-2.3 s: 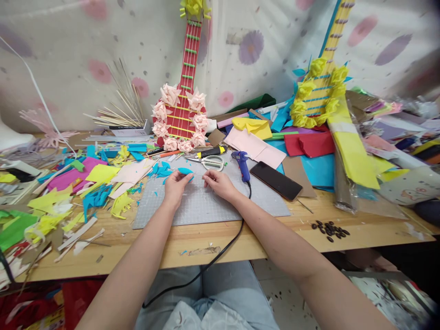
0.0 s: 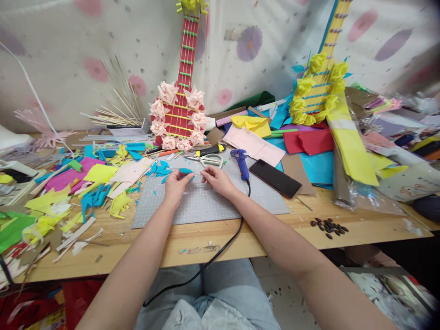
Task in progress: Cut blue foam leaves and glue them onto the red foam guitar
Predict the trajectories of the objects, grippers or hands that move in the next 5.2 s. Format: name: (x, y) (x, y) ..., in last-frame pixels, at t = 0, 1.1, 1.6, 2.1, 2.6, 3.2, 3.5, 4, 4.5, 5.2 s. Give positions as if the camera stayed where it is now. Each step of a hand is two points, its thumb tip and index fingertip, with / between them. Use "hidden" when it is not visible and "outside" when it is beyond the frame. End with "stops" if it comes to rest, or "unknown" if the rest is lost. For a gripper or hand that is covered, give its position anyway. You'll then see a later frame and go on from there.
blue foam leaf on a thin stem: (185, 171) (179, 166) (179, 167) (179, 168) (179, 168) (178, 168) (178, 168) (178, 167) (180, 166) (177, 162)
left hand: (196, 173)/(191, 173) (186, 165)/(182, 167) (189, 167)/(186, 169) (189, 168)/(186, 169) (189, 167)/(186, 169) (188, 167)/(186, 170) (188, 167)/(186, 170) (188, 166)/(185, 169) (189, 169)/(184, 169) (184, 167)/(180, 168)
right hand: (201, 173)/(202, 176) (193, 167)/(195, 170) (193, 167)/(195, 170) (194, 167)/(195, 171) (194, 167)/(195, 170) (193, 167)/(195, 170) (193, 167)/(195, 170) (194, 166)/(195, 170) (195, 164)/(196, 168) (194, 167)/(196, 172)

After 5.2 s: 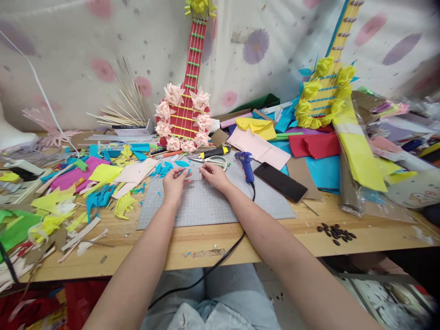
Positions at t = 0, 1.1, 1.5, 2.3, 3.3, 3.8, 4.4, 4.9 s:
blue hot glue gun: (246, 163) (246, 163) (246, 163) (241, 150) (218, 166) stops
right hand: (199, 169)/(201, 174) (203, 162)/(204, 170) (238, 175)/(244, 180) (233, 153)/(231, 160) (211, 172)/(220, 181) stops

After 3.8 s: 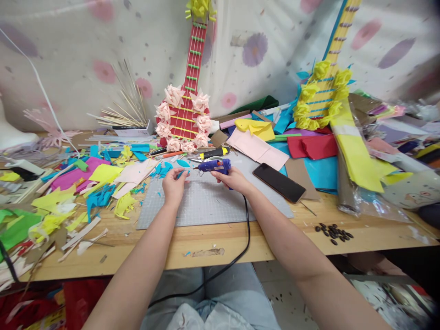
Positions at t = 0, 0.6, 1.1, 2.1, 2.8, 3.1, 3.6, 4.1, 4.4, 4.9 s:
blue hot glue gun: (217, 167) (217, 166) (218, 167) (217, 169) (226, 160) (256, 148) (244, 157) (242, 157) (244, 162) (244, 162)
blue foam leaf on a thin stem: (183, 163) (182, 163) (183, 164) (182, 164) (182, 164) (181, 163) (180, 164) (178, 163) (167, 162) (147, 161)
left hand: (188, 170)/(184, 169) (188, 170)/(184, 169) (188, 170)/(185, 170) (188, 170)/(185, 169) (188, 170)/(184, 170) (186, 170)/(183, 169) (186, 170)/(182, 169) (185, 170)/(181, 169) (175, 168)/(171, 168) (156, 166)/(152, 166)
right hand: (210, 172)/(218, 180) (211, 172)/(219, 181) (211, 172)/(218, 181) (211, 175)/(214, 179) (219, 163)/(219, 172) (247, 150)/(242, 157) (239, 161)/(242, 162) (246, 152)/(252, 146) (237, 157)/(236, 156) (211, 171)/(209, 173)

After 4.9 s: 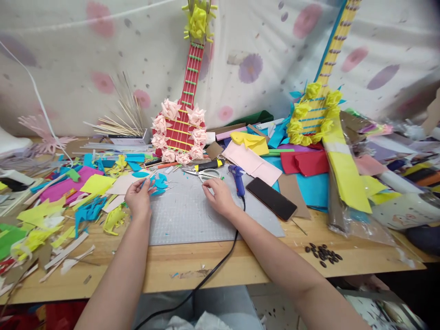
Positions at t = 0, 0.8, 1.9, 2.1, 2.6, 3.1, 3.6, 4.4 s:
blue foam leaf on a thin stem: (140, 174) (152, 174) (174, 178) (172, 178) (171, 178) (167, 178) stops
left hand: (150, 179)/(145, 179) (159, 179)/(156, 178) (179, 186)/(160, 176) (177, 185)/(162, 176) (176, 185)/(162, 176) (173, 184)/(159, 177) stops
right hand: (204, 187)/(202, 188) (199, 180)/(198, 181) (195, 182)/(198, 181) (198, 181)/(199, 181) (197, 183)/(198, 182) (200, 177)/(188, 175) (201, 174)/(184, 175) (198, 174)/(181, 175)

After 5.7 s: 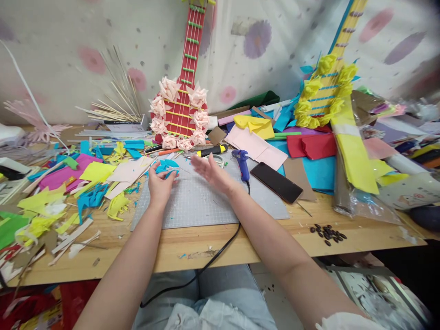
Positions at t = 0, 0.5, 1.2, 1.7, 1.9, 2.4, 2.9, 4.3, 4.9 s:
blue foam leaf on a thin stem: (171, 164) (172, 164) (178, 166) (179, 165) (178, 165) (179, 166) (168, 168) (169, 174) (185, 168)
small blue foam leaf: hidden hidden hidden hidden hidden (179, 176) (170, 179) (171, 180) (184, 178)
left hand: (176, 172)/(161, 163) (177, 172)/(163, 163) (183, 174)/(170, 164) (181, 174)/(171, 165) (180, 173)/(171, 165) (146, 169)/(133, 166) (139, 175)/(126, 165) (169, 179)/(168, 172) (183, 175)/(180, 168)
right hand: (206, 156)/(187, 161) (200, 166)/(201, 170) (195, 176)/(196, 178) (195, 176)/(197, 179) (195, 176)/(197, 179) (195, 176)/(197, 179) (185, 175)/(187, 180) (197, 179)/(196, 180) (195, 169)/(198, 166)

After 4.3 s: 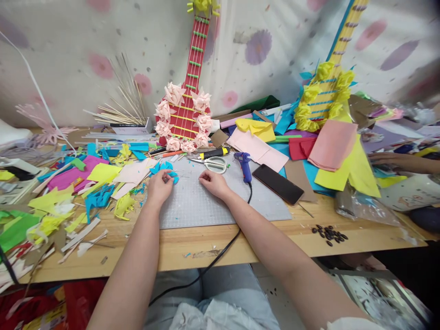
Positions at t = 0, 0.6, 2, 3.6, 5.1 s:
blue foam leaf on a thin stem: (173, 174) (190, 168) (192, 167) (165, 167) (165, 167)
small blue foam leaf: (175, 181) (189, 178) (187, 178) hidden hidden
left hand: (173, 179)/(172, 172) (187, 176)/(184, 169) (180, 171)/(173, 166) (184, 185)/(189, 170) (152, 106)/(149, 109)
right hand: (200, 180)/(199, 181) (198, 170)/(202, 167) (195, 176)/(208, 169) (215, 156)/(211, 164) unknown

